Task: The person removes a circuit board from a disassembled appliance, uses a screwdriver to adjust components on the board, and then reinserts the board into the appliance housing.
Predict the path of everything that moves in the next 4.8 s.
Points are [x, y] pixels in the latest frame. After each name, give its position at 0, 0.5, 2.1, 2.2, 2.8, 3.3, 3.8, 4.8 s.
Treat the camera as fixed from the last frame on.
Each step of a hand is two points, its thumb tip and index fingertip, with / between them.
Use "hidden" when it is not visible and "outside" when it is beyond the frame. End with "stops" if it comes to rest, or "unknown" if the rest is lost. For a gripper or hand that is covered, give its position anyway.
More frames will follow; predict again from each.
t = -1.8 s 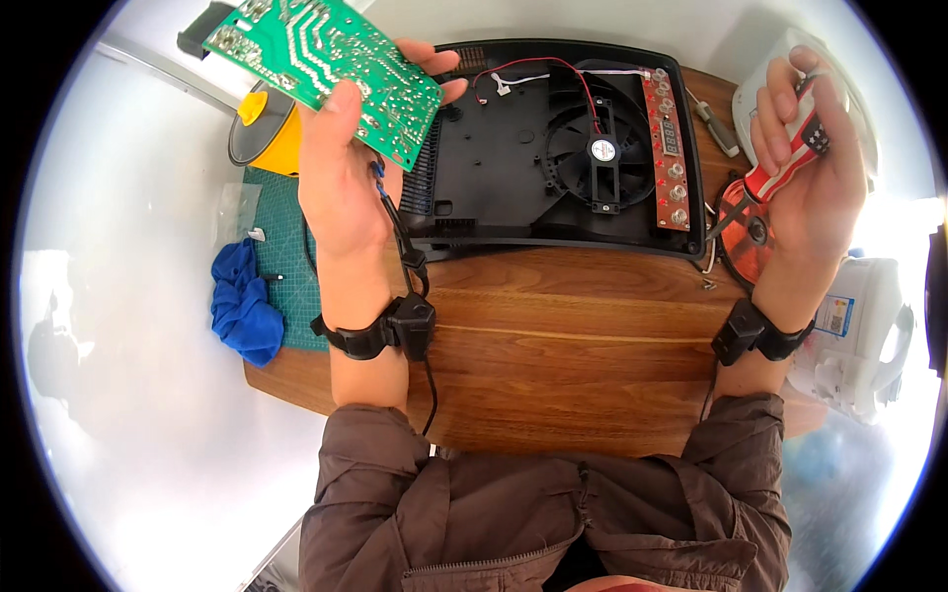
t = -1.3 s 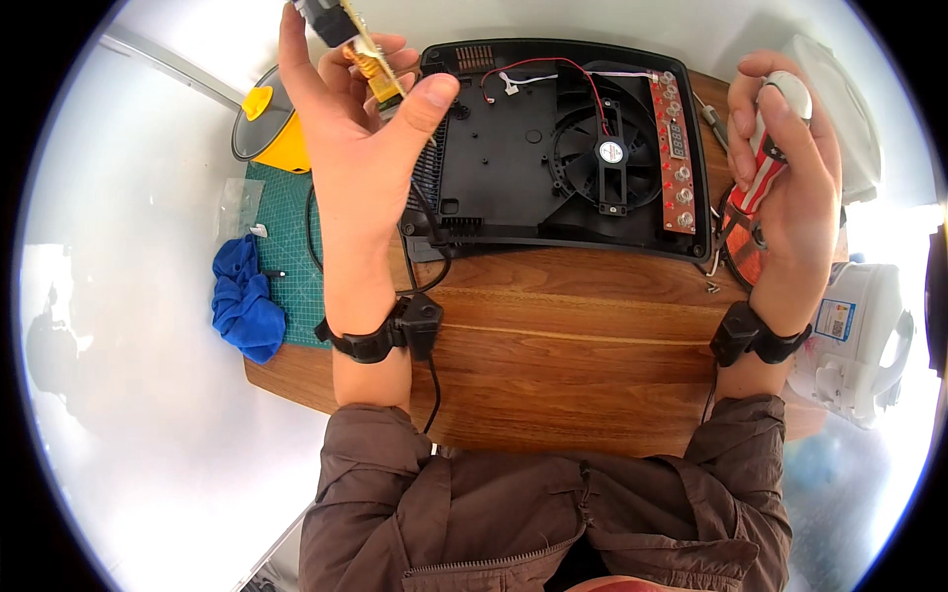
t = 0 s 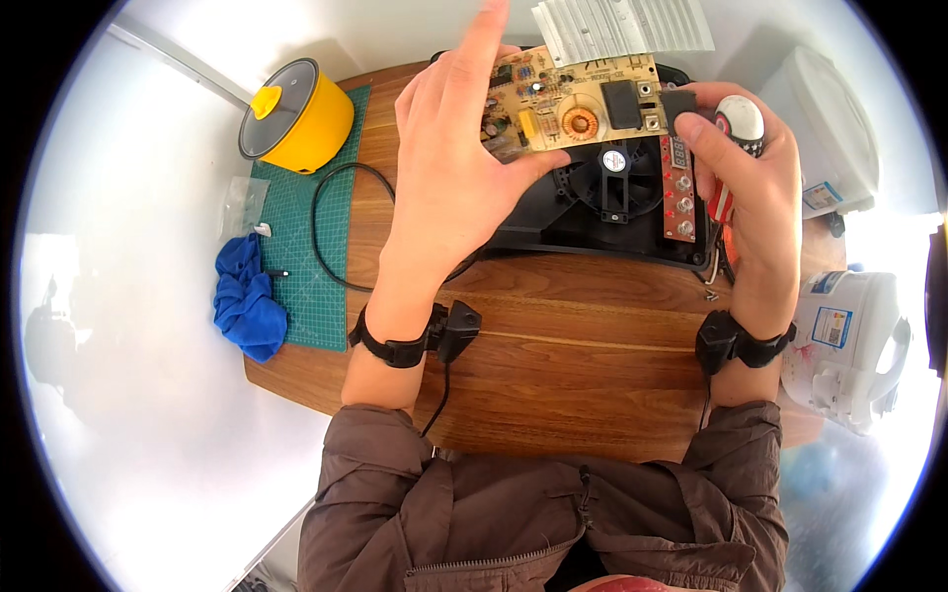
circuit board with heat sink: [585, 92] [615, 95] [548, 125] [538, 124] [501, 150] stops
red and white screwdriver: [727, 185] [751, 179] [697, 197] [684, 195] [593, 201] [592, 193] stops
black power cord with plug: [314, 226] [314, 226] [346, 179] [347, 175] [279, 209] [284, 202] stops
left hand: [572, 156]/outside [583, 197]/[509, 30] [423, 64]/[440, 46] [423, 63]/[441, 45] [441, 72]/[442, 61] stops
right hand: [680, 117]/[678, 98] [726, 95]/[724, 86] [652, 151]/[660, 123] [642, 152]/[648, 126] [570, 166]/[577, 155] [569, 161]/[578, 150] [573, 160]/[579, 146] [577, 161]/[574, 143]

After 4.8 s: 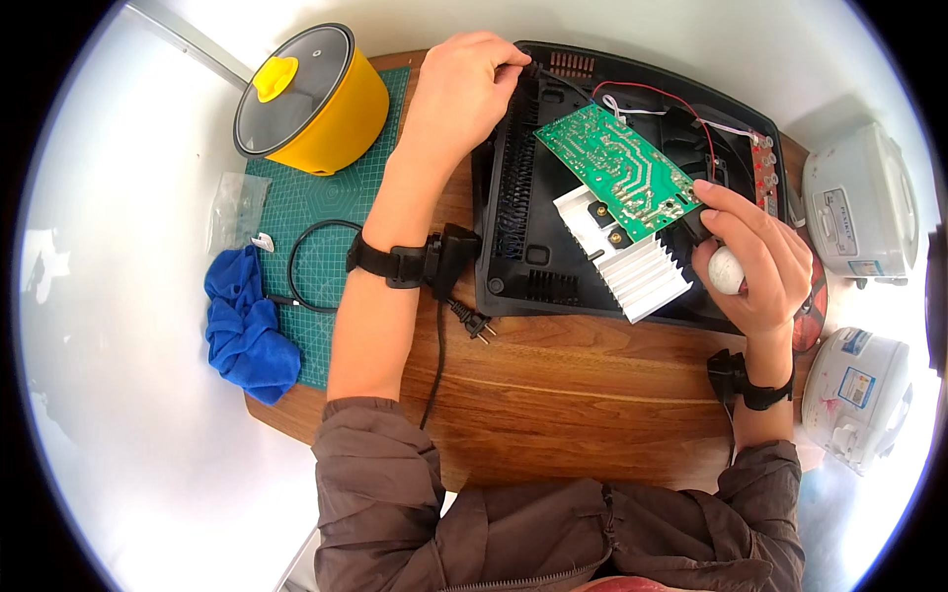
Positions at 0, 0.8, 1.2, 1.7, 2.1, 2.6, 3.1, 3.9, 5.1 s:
circuit board with heat sink: [621, 192] [620, 191] [617, 191] [612, 188] [611, 187] [611, 187] [612, 188] [614, 188] [607, 174]
red and white screwdriver: [727, 271] [725, 269] [724, 268] [719, 267] [718, 268] [718, 267] [721, 265] [722, 267] [721, 242]
left hand: [514, 65]/[519, 57] [510, 66]/[514, 56] [511, 68]/[514, 62] [494, 64]/[501, 55] [481, 61]/[506, 55] [486, 77]/[517, 65] [488, 71]/[491, 63] [490, 65]/[493, 58] [497, 57]/[486, 59]
right hand: [703, 228]/[713, 213] [704, 222]/[713, 210] [702, 221]/[712, 212] [703, 225]/[707, 211] [697, 224]/[705, 212] [696, 225]/[707, 212] [699, 224]/[707, 212] [700, 222]/[708, 210] [701, 197]/[707, 183]

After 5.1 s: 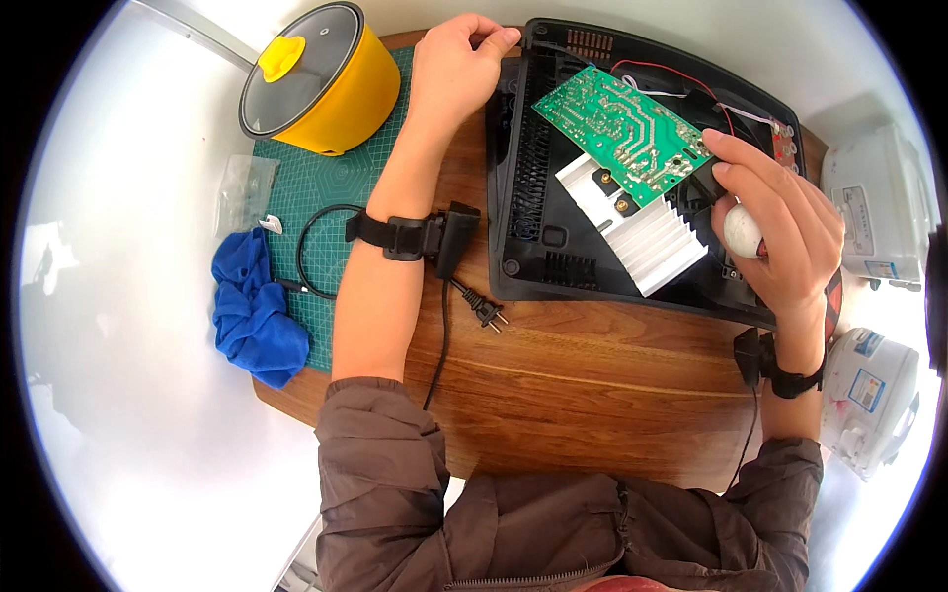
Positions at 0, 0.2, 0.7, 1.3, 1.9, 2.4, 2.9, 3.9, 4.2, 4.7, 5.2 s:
circuit board with heat sink: [627, 157] [622, 155] [617, 154] [617, 159] [614, 164] stops
red and white screwdriver: [744, 232] [739, 229] [730, 223] [730, 229] [714, 247] [706, 258] [702, 263] [694, 257] stops
black power cord with plug: [314, 218] [313, 219] [315, 217] [310, 222] [310, 223] [316, 219] [319, 217] [322, 219] [322, 219] [321, 222] [323, 239]
left hand: [511, 36]/[500, 37] [507, 34]/[497, 37] [505, 41]/[493, 47] [488, 38]/[492, 45] [481, 38]/[501, 27] [500, 41]/[521, 34] [498, 54]/[523, 43] [508, 66]/[523, 42] [503, 69]/[525, 46] [504, 70]/[526, 43] [565, 109]/[572, 75]
right hand: [724, 185]/[731, 171] [720, 185]/[725, 167] [714, 180]/[717, 162] [721, 195]/[722, 178] [717, 219]/[707, 198] [704, 228]/[703, 210] [705, 228]/[700, 214] [700, 231]/[695, 220] stops

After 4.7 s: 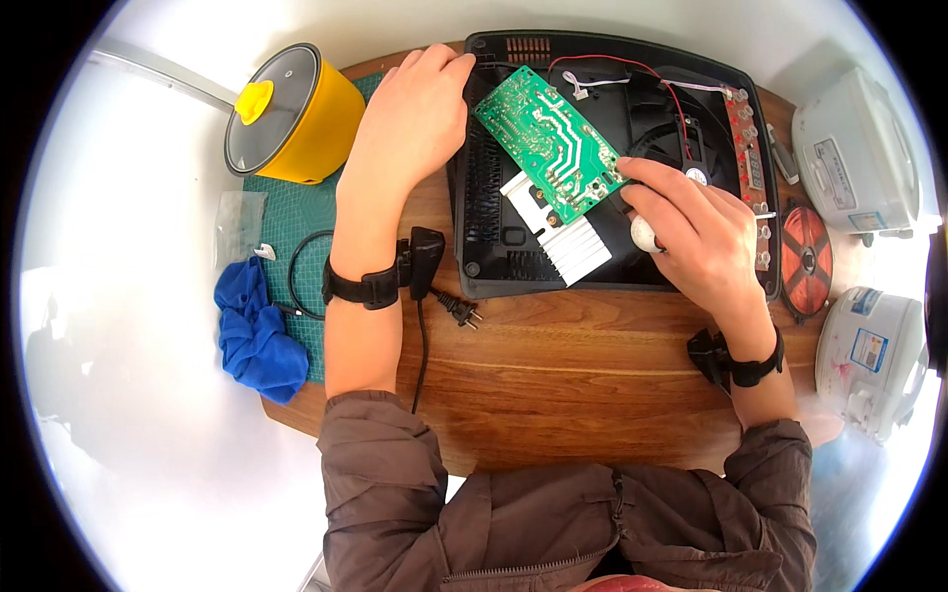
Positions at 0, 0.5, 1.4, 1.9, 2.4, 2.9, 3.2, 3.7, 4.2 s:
circuit board with heat sink: [551, 163] [555, 161] [571, 145] [577, 126] [607, 48] [545, 23] [559, 43] [586, 56] [580, 64]
red and white screwdriver: [646, 234] [638, 231] [675, 198] [698, 145] [747, 105] [753, 113] [721, 132] [718, 103] [762, 159]
black power cord with plug: [302, 244] [395, 254] stops
left hand: [448, 87]/[467, 58] [505, 114]/[509, 80] [491, 83]/[508, 53] [497, 148]/[507, 71] [535, 109]/[498, 75] [507, 69]/[495, 76] [545, 97]/[477, 76] [576, 164]/[497, 97] [537, 120]/[504, 64]
right hand: [647, 206]/[641, 196] [645, 209]/[642, 197] [678, 179]/[681, 167] [678, 144]/[682, 112] [669, 28]/[660, 8] [707, 6]/[673, 13] outside/[667, 43] [674, 2]/[675, 32] [720, 41]/[698, 64]

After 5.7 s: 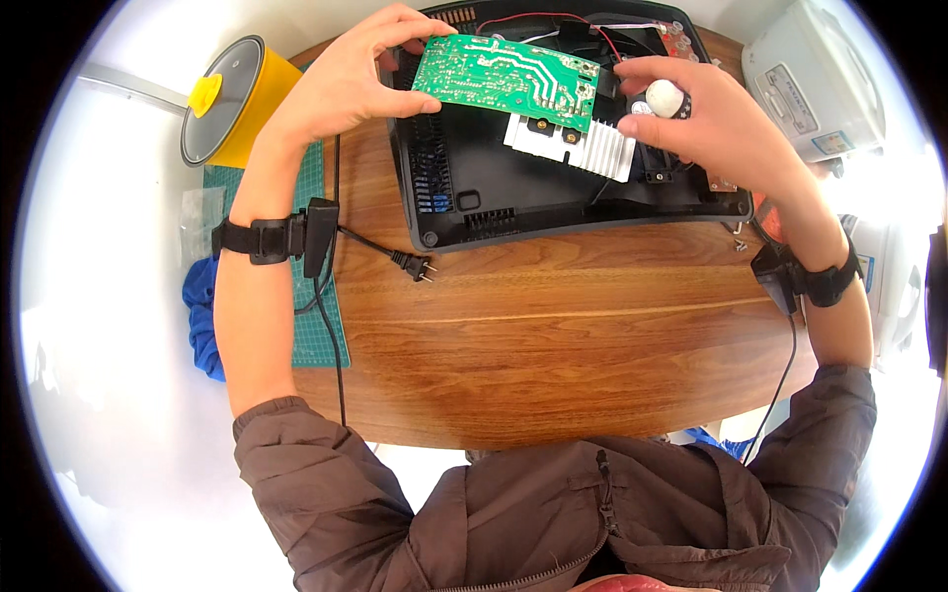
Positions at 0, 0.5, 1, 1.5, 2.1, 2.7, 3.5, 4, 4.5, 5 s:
circuit board with heat sink: [521, 96] [523, 53] [522, 79] [527, 69] [535, 4] [557, 9] [551, 79] [531, 94] [516, 74] [427, 28]
red and white screwdriver: [668, 101] [676, 71] [661, 109] [693, 111] [727, 63] [724, 79] [687, 201] [694, 223] [708, 113] [540, 25]
white ribbon cable: [615, 27] [615, 27] [615, 27] [615, 27] [615, 27] [615, 27] [615, 27] [615, 27] [615, 27] [526, 41]
red and black fan wire: [570, 16] [570, 16] [570, 16] [570, 16] [570, 16] [570, 16] [570, 16] [570, 16] [570, 16] [506, 27]
left hand: [437, 107]/[450, 33] [434, 80]/[433, 26] [435, 114]/[435, 41] [441, 113]/[444, 40] [423, 33]/outside [406, 27]/outside [540, 158]/[530, 73] [510, 152]/[514, 94] [469, 113]/[474, 63] [414, 71]/[395, 62]
right hand: [628, 126]/[626, 72] [640, 105]/[620, 39] [633, 128]/[621, 57] [651, 123]/[640, 45] outside outside/[663, 25] [640, 93]/[600, 131] [637, 139]/[611, 155] [647, 120]/[635, 99] [550, 30]/[556, 26]

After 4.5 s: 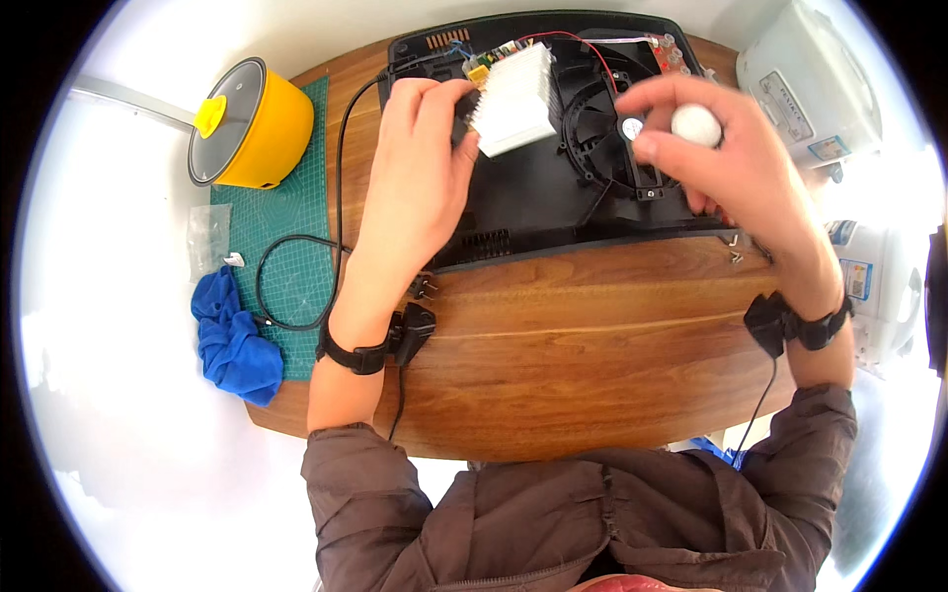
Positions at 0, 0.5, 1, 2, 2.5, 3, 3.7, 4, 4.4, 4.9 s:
circuit board with heat sink: [507, 96] [417, 54] [376, 50] [513, 128] [512, 139] [501, 138] [503, 135] stops
red and white screwdriver: [696, 129] [531, 43] [556, 33] [628, 7] [676, 179] [703, 176] [666, 204] [632, 211] [592, 222] [592, 221]
white ribbon cable: [600, 40] [515, 61] [646, 12] [554, 22] [565, 35] stops
red and black fan wire: [578, 37] [497, 47] [522, 37] [581, 18] [594, 42] stops
left hand: [462, 137]/[465, 87] [407, 99]/[389, 88] [354, 77]/[373, 69] [465, 164]/[490, 107] [484, 199]/[498, 141] [468, 201]/[473, 139] [460, 198]/[463, 161] [462, 190]/[461, 164] [471, 192]/[461, 158] [470, 194]/[460, 158]
right hand: [635, 140]/[623, 118] [541, 48]/[547, 43] [531, 49]/[537, 43] [601, 14]/outside [639, 181]/[634, 140] [662, 166]/[659, 127] [631, 197]/[626, 156] [610, 205]/[598, 164] [590, 216]/[571, 183] [597, 217]/[566, 181]

